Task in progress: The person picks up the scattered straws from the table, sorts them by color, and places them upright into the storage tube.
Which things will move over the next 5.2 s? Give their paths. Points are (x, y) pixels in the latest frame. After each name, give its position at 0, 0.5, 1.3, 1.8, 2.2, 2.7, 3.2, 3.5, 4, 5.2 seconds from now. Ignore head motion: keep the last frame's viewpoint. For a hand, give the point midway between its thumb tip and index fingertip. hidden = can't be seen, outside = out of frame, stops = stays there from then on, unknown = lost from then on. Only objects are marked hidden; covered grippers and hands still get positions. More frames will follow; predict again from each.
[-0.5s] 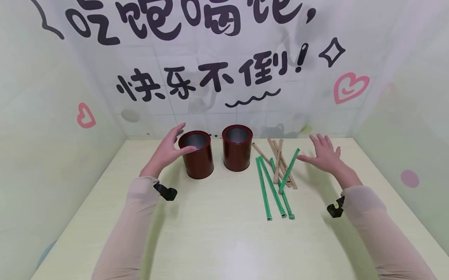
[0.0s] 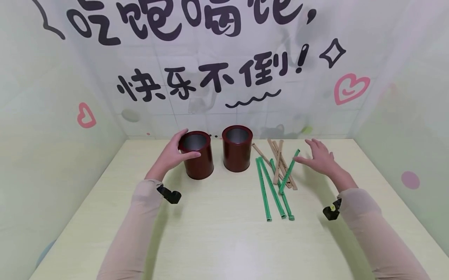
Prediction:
dark red metal can: (197, 156) (197, 156) (201, 159) (203, 160) (208, 161) stops
green wrapped straw: (289, 171) (289, 171) (288, 171) (292, 168) (290, 147) (277, 123) (259, 109) (244, 114) (220, 146) (220, 146)
left hand: (187, 140) (187, 141) (192, 145) (194, 147) (200, 147) (201, 147) unknown
right hand: (294, 149) (289, 152) (284, 168) (285, 161) (284, 140) (272, 122) (253, 111) (237, 117) (234, 132) (274, 186)

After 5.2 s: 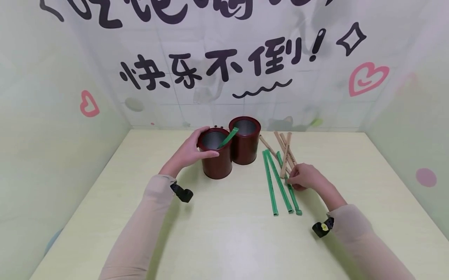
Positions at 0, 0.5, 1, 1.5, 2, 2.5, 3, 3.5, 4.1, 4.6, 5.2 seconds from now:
green wrapped straw: (289, 184) (283, 177) (278, 152) (265, 119) (253, 99) (230, 137) (230, 137) (230, 137) hidden hidden hidden
right hand: (282, 181) (276, 178) (270, 154) (256, 125) (239, 107) (230, 118) (250, 125) (265, 139) (271, 155) (271, 170) (271, 177)

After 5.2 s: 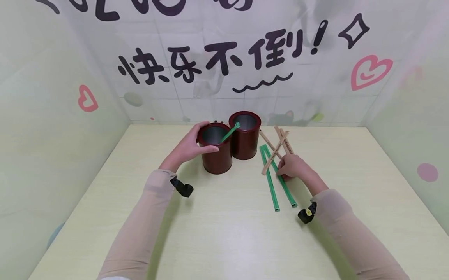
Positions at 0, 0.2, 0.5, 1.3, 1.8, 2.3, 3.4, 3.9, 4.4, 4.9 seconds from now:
green wrapped straw: (280, 176) (278, 172) (277, 167) (273, 139) (265, 111) (257, 92) (230, 131) (230, 131) hidden hidden
right hand: (272, 172) (270, 169) (268, 164) (267, 136) (258, 114) (243, 100) (251, 125) (257, 142) (255, 156) (256, 169)

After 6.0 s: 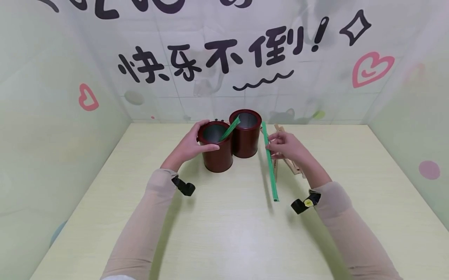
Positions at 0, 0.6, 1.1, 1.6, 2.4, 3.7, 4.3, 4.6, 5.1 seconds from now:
dark red metal can: (217, 147) (216, 148) (215, 148) (215, 148) (215, 146) (205, 138) stops
green wrapped straw: (270, 162) (261, 126) (259, 114) (238, 132) (231, 128) (212, 117) hidden hidden hidden
left hand: (207, 133) (208, 133) (207, 132) (207, 133) (203, 130) (192, 121) (195, 108) (203, 102) (224, 107)
right hand: (260, 143) (261, 117) (257, 109) (246, 121) (242, 121) (267, 130) (272, 133) (273, 134) (277, 135)

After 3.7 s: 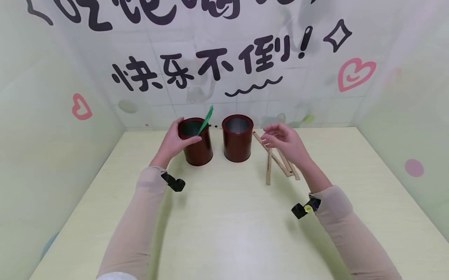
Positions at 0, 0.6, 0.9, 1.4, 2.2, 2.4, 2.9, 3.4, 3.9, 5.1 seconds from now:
dark red metal can: (237, 138) (237, 138) (237, 138) (237, 138) (237, 138) (237, 138) (237, 138) (235, 142) (234, 149) (235, 149)
brown paper-wrapped straw: (269, 158) (269, 158) (269, 158) (269, 158) (269, 158) (269, 158) (269, 158) (269, 158) (265, 158) (276, 110)
left hand: (185, 126) (188, 113) (196, 108) (215, 112) (238, 126) (235, 126) (227, 126) (226, 130) (225, 135) (226, 135)
right hand: (258, 134) (263, 136) (264, 137) (267, 138) (273, 141) (274, 141) (272, 143) (268, 149) (264, 159) (270, 118)

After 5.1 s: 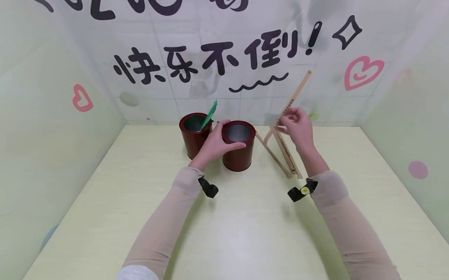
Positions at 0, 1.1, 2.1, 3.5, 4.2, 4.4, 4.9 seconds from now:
brown paper-wrapped straw: (287, 107) (249, 130) stops
brown paper-wrapped straw: (274, 155) (274, 155) (273, 155) (272, 95) (255, 128) stops
right hand: (275, 116) (270, 116) (268, 159) (253, 117) (256, 118) (263, 118) (279, 127)

